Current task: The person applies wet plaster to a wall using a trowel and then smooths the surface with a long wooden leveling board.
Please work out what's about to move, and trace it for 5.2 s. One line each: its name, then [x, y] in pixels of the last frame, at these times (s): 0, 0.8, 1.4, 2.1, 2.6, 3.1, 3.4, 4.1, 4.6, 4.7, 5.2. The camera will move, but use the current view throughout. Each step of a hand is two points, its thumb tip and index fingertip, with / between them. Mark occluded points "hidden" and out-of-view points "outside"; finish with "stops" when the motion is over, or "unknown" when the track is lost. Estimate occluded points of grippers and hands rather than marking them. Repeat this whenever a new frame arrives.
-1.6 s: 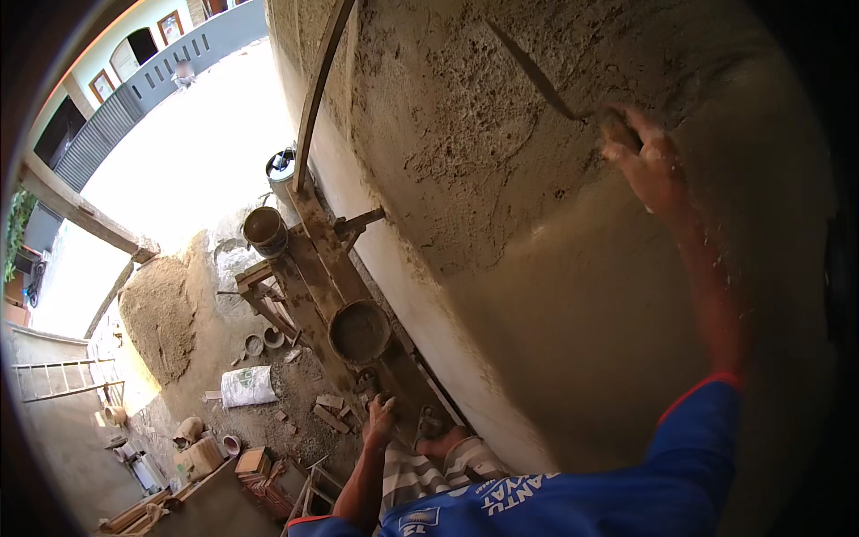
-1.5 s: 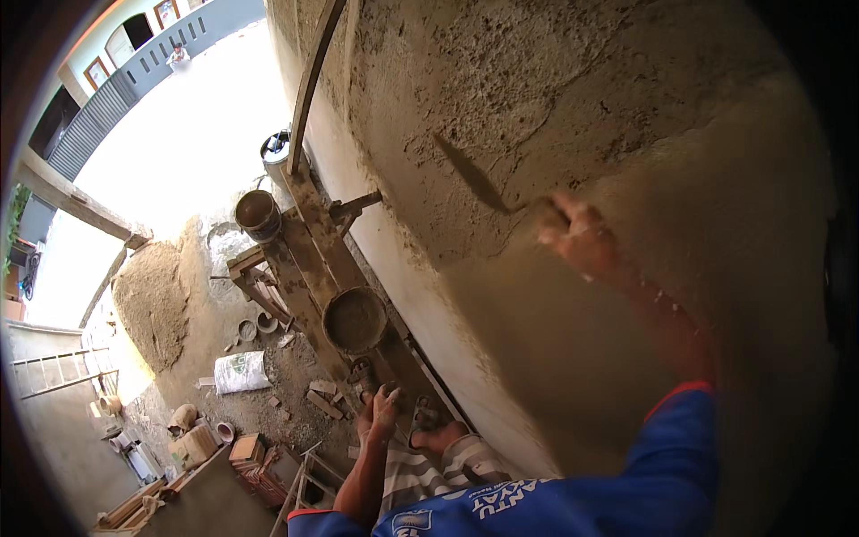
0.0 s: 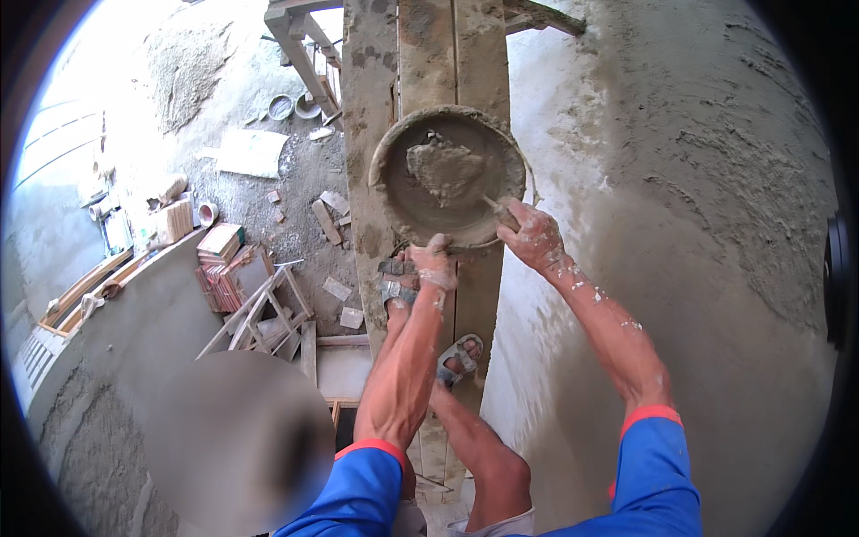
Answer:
round plaster bucket with wire handle: [447, 179] [615, 475] hidden hidden hidden hidden hidden hidden hidden hidden hidden
left hand: [445, 234]/[429, 225] [425, 397]/[419, 360] outside unknown

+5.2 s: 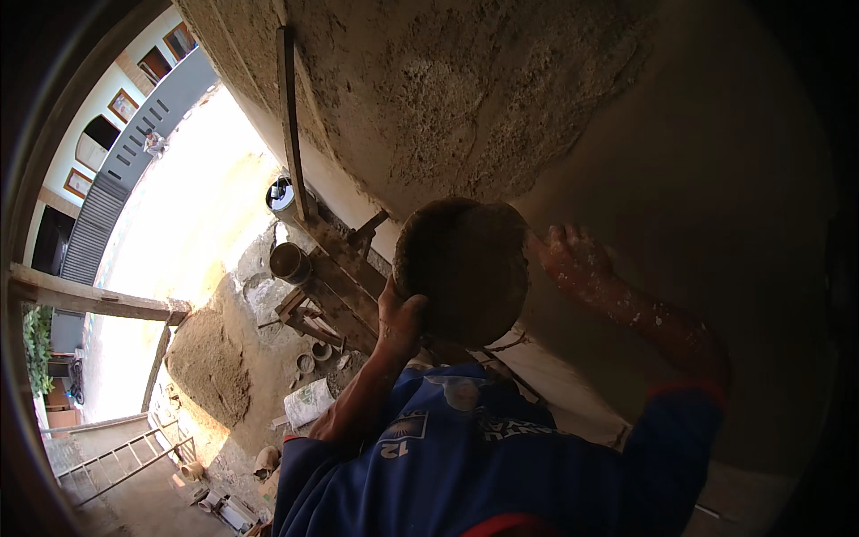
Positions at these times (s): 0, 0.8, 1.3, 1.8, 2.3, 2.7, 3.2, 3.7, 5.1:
pointed metal trowel with wooden handle: [490, 239] [437, 245] [534, 44] [451, 259] [410, 213] outside [481, 227] [493, 259] [508, 278]
round plaster bucket with wire handle: [460, 273] [419, 272] [399, 273] [426, 246] [399, 251] [387, 253] [443, 247] [463, 257] [489, 259]
left hand: [423, 302]/[419, 266] [383, 305]/[376, 272] [369, 309]/[358, 275] [389, 281]/[380, 241] [364, 284]/[353, 253] [359, 293]/[345, 260] [406, 282]/[396, 242] [419, 294]/[410, 254] [446, 292]/[437, 244]
right hand: [552, 262]/[536, 238] [542, 262]/[529, 219] [614, 89]/[600, 55] [492, 272]/[477, 264] [506, 224]/[488, 183] [562, 12]/outside [532, 238]/[518, 224] [555, 284]/[544, 254] [567, 263]/[544, 267]

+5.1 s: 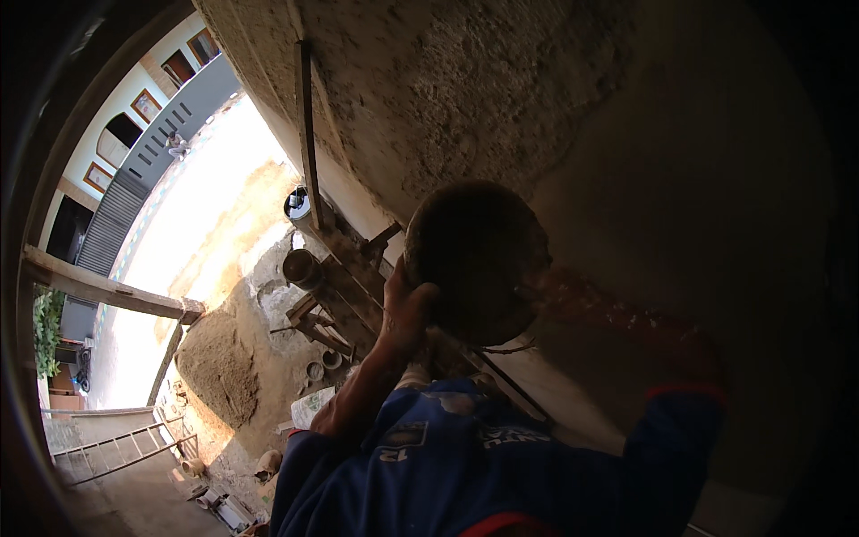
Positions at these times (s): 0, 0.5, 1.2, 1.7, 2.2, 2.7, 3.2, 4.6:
pointed metal trowel with wooden handle: [499, 285] [522, 199] [560, 151] [509, 274] [442, 166] hidden [473, 228] [429, 12]
round plaster bucket with wire handle: [476, 263] [465, 258] [466, 268] [485, 250] [426, 246] [397, 252] [424, 240] [348, 250]
left hand: [433, 292]/[428, 248] [418, 289]/[411, 248] [428, 299]/[417, 257] [443, 277]/[434, 231] [381, 278]/[371, 239] [362, 291]/[350, 253] [388, 274]/[377, 233] [322, 286]/[309, 255]
right hand: [558, 271]/[535, 275] [625, 243]/[613, 191] [642, 182]/[625, 138] [554, 280]/[540, 268] [567, 192]/[550, 133] unknown

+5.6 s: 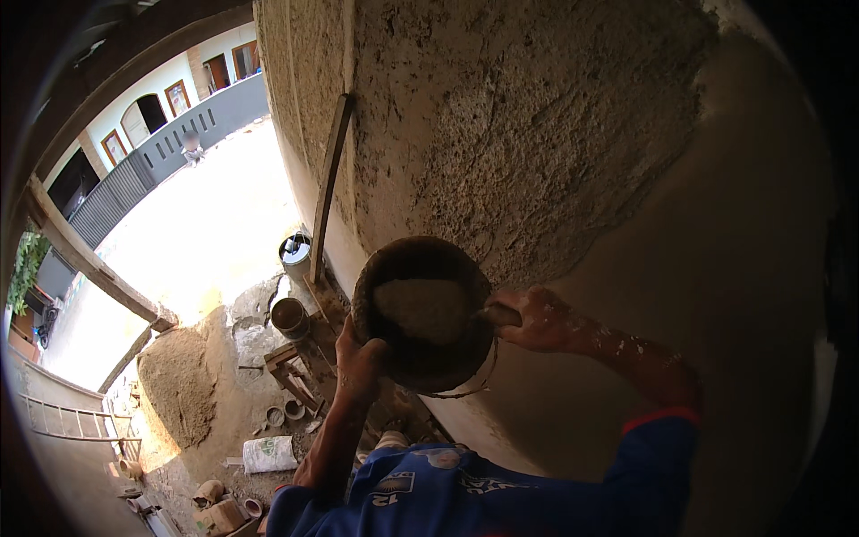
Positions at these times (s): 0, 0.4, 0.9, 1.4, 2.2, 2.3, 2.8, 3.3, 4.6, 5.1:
pointed metal trowel with wooden handle: [440, 311] [407, 194] [514, 38] [475, 325] [453, 101] [428, 74] [511, 244] [491, 344] [577, 297] [533, 358]
round plaster bucket with wire handle: [423, 314] [397, 307] [357, 320] [432, 298] [407, 286] [364, 293] [429, 299] [479, 322] [489, 318] [518, 338]
left hand: [385, 344]/[378, 304] [357, 338]/[347, 297] [362, 339]/[356, 301] [389, 320]/[389, 280] [358, 317]/[352, 275] [362, 319]/[356, 277] [390, 316]/[390, 277] [437, 333]/[436, 289] [443, 334]/[440, 292] [483, 344]/[481, 298]
right hand: [504, 332]/[494, 302] [541, 208]/[527, 171] [618, 93]/[622, 68] [501, 329]/[488, 312] [579, 147]/[553, 105] [595, 78]/[589, 52] [583, 260]/[574, 218] [523, 363]/[513, 337] [634, 294]/[631, 269] [552, 364]/[545, 349]

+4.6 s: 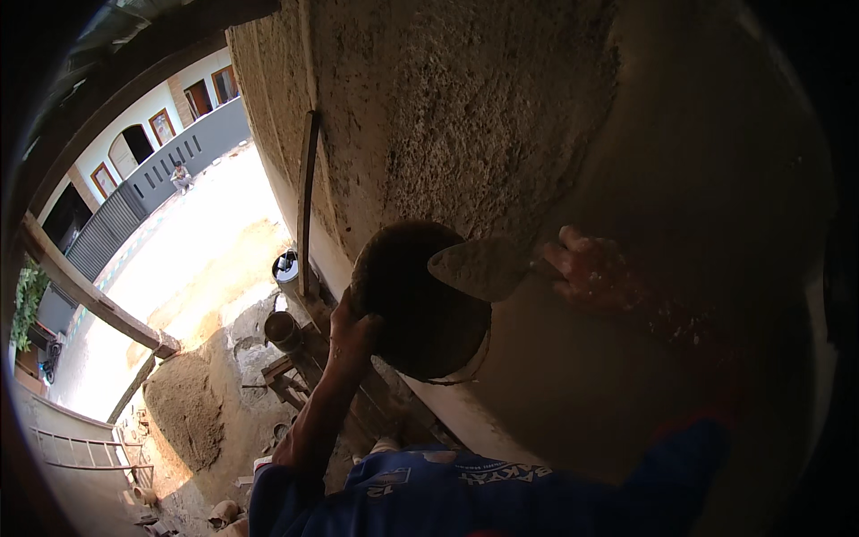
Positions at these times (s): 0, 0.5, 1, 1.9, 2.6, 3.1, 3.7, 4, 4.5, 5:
pointed metal trowel with wooden handle: [497, 267] [485, 340] [457, 310] [617, 9] [501, 346] [483, 325] [470, 134] [690, 12] [508, 295] [478, 353]
round plaster bucket with wire handle: [420, 301] [450, 317] [431, 308] [391, 316] [474, 328] [460, 322] [416, 305] [431, 320] [462, 329] [470, 335]
left hand: [375, 320]/[372, 282] [413, 325]/[410, 283] [387, 328]/[383, 289] [355, 342]/[347, 303] [437, 340]/[436, 296] [420, 337]/[416, 298] [368, 336]/[358, 291] [382, 348]/[377, 309] [432, 343]/[426, 297] [427, 350]/[425, 303]
right hand: [560, 257]/[548, 230] [505, 344]/[496, 330] [508, 325]/[501, 304] [660, 54]/[670, 33] [516, 353]/[506, 336] [529, 349]/[522, 322] [652, 203]/[606, 122] [729, 63]/[735, 39] [571, 315]/[550, 298] [525, 365]/[512, 337]

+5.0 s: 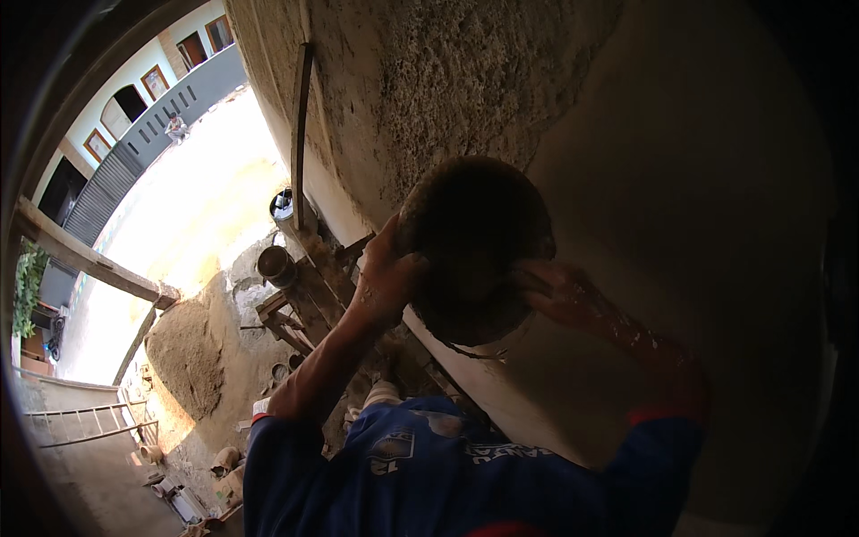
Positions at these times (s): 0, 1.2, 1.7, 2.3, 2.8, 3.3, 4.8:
pointed metal trowel with wooden handle: [483, 275] [708, 27] [505, 220] [404, 192] [337, 121] [332, 52] [356, 166]
round plaster bucket with wire handle: [475, 250] [406, 238] [449, 229] [369, 159] [303, 130] [267, 160] [337, 145]
left hand: [426, 261]/[429, 212] [348, 270]/[347, 226] [397, 239]/[404, 198] [327, 175]/[340, 143] [263, 159]/[268, 133] [246, 185]/[247, 168] [301, 157]/[308, 137]
right hand: [533, 295]/[522, 262] [750, 89]/[748, 59] [536, 243]/[525, 217] [441, 205]/[437, 184] [392, 127]/[386, 104] [405, 19]/[418, 5] [388, 175]/[389, 162]

